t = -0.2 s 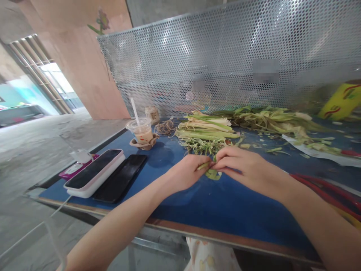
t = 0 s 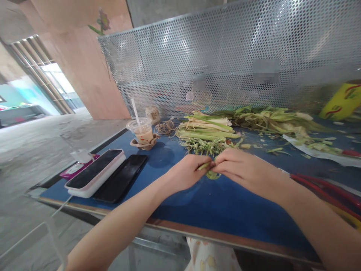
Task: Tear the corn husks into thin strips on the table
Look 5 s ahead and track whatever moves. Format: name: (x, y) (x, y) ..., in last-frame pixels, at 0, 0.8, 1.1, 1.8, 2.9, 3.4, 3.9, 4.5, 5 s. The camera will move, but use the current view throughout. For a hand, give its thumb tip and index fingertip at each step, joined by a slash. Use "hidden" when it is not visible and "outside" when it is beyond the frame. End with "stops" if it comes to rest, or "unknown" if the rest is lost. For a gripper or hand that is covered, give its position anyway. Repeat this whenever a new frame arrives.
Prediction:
green corn husk strips: (211, 169) (205, 161) (208, 159) (216, 161) (206, 155) (212, 161) (215, 158) (215, 159) (211, 159)
left hand: (211, 165)/(209, 176) (212, 155)/(200, 166) (216, 154)/(213, 164) (220, 167)/(215, 171) (210, 150)/(208, 154) (215, 162)/(213, 161) (212, 155)/(207, 158) (212, 156)/(207, 151) (208, 148)/(210, 154)
right hand: (221, 171)/(214, 177) (215, 180)/(206, 167) (215, 171)/(209, 176) (217, 168)/(225, 163) (211, 182)/(226, 175) (213, 165)/(207, 150) (216, 162)/(212, 156) (214, 158)/(215, 156) (217, 160)/(216, 158)

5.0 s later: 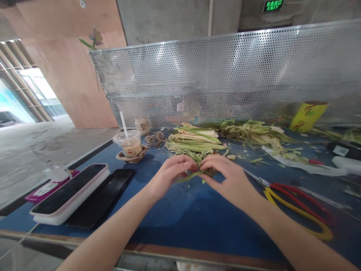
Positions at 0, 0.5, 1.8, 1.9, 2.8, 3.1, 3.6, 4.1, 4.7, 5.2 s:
green corn husk strips: (199, 172) (201, 173) (207, 189) (207, 188) (200, 181) (200, 174) (200, 174) (204, 179) (205, 189) (208, 192)
left hand: (195, 163)/(197, 168) (200, 172)/(195, 167) (210, 182)/(210, 187) (211, 184)/(211, 189) (205, 177)/(202, 184) (199, 169)/(197, 170) (199, 170)/(198, 168) (205, 181)/(200, 179) (211, 192)/(206, 194) (212, 191)/(208, 197)
right hand: (204, 173)/(203, 172) (204, 173)/(202, 160) (206, 164)/(212, 170) (208, 163)/(213, 167) (215, 167)/(215, 174) (207, 175)/(210, 180) (206, 184)/(212, 183) (207, 179)/(202, 171) (203, 174)/(199, 171) (202, 170)/(206, 173)

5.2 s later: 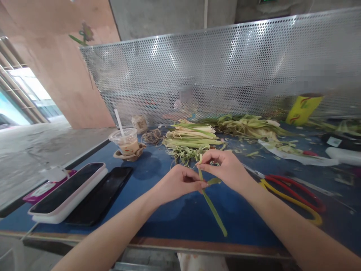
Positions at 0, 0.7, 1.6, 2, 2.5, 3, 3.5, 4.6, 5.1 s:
green corn husk strips: (204, 187) (202, 169) (200, 172) (198, 173) (197, 176) (194, 166) (198, 167) stops
left hand: (209, 185)/(205, 191) (198, 173)/(190, 157) (202, 175)/(202, 171) (200, 166)/(197, 171) (202, 170)/(199, 173) (196, 161)/(195, 169) (197, 164)/(192, 170) (197, 168)/(189, 164) (197, 169)/(192, 164)
right hand: (198, 166)/(202, 168) (199, 170)/(202, 171) (201, 166)/(198, 162) (204, 165)/(207, 169) (204, 166)/(205, 169) (209, 154)/(216, 141) (201, 174)/(210, 184) (200, 167)/(200, 169) (203, 161)/(199, 165)

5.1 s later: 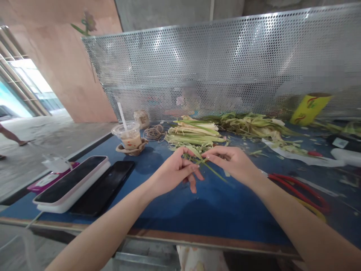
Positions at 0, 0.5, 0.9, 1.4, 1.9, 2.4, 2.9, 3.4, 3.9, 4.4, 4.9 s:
green corn husk strips: (201, 160) (204, 170) (201, 165) (201, 159) (200, 163) (203, 163) (203, 164) (204, 164) (205, 169) (204, 167) (202, 171)
left hand: (200, 165)/(195, 160) (209, 167)/(204, 170) (208, 168)/(202, 171) (201, 159)/(200, 162) (202, 161)/(197, 165) (203, 167)/(201, 144) (205, 169)/(209, 153) (209, 173)/(212, 169) (211, 177)/(210, 181) (203, 155)/(205, 172) (209, 174)/(207, 178)
right hand: (206, 158)/(202, 161) (204, 163)/(205, 160) (206, 162)/(208, 155) (207, 161)/(203, 152) (206, 172)/(211, 173) (204, 166)/(201, 162) (206, 165)/(206, 167) (204, 161)/(204, 162) (201, 163)/(202, 164) (206, 161)/(200, 152) (211, 166)/(208, 167)

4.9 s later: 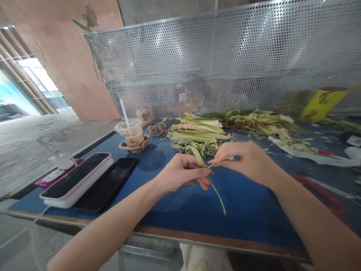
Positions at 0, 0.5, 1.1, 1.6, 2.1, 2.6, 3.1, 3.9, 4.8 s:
green corn husk strips: (206, 169) (194, 168) (201, 155) (203, 153) (205, 153) (203, 156) (202, 156) (205, 159) (196, 163)
left hand: (214, 172)/(211, 176) (202, 152)/(202, 154) (202, 153)/(201, 152) (204, 159)/(202, 154) (207, 161)/(206, 157) (202, 157)/(198, 158) (203, 164)/(202, 169) (211, 166)/(212, 170) (216, 172)/(210, 180)
right hand: (215, 163)/(212, 165) (205, 173)/(193, 173) (210, 162)/(202, 163) (210, 151)/(209, 153) (208, 154)/(208, 155) (213, 158)/(205, 149) (205, 162)/(209, 167) (205, 162)/(208, 164) (211, 166)/(199, 168)

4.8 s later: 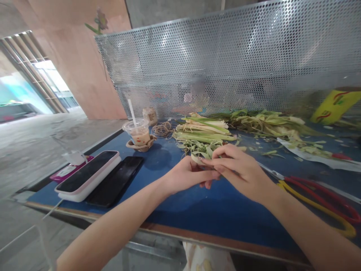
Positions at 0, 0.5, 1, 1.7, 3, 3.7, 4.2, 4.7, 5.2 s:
green corn husk strips: (202, 163) (213, 165) (216, 173) (212, 172) (205, 170) (202, 171) (199, 165) (200, 162) (202, 161)
left hand: (223, 172)/(216, 180) (217, 162)/(216, 180) (219, 174)/(216, 189) (214, 167)/(209, 180) (210, 172)/(198, 180) (206, 174)/(198, 182) (211, 164)/(197, 172) (210, 162)/(200, 171) (209, 157)/(202, 169)
right hand: (218, 166)/(204, 168) (230, 155)/(207, 153) (216, 159)/(211, 155) (220, 171)/(215, 175) (216, 181)/(217, 191) (214, 180)/(210, 186) (210, 180)/(201, 179) (211, 176)/(202, 176) (209, 178)/(208, 179)

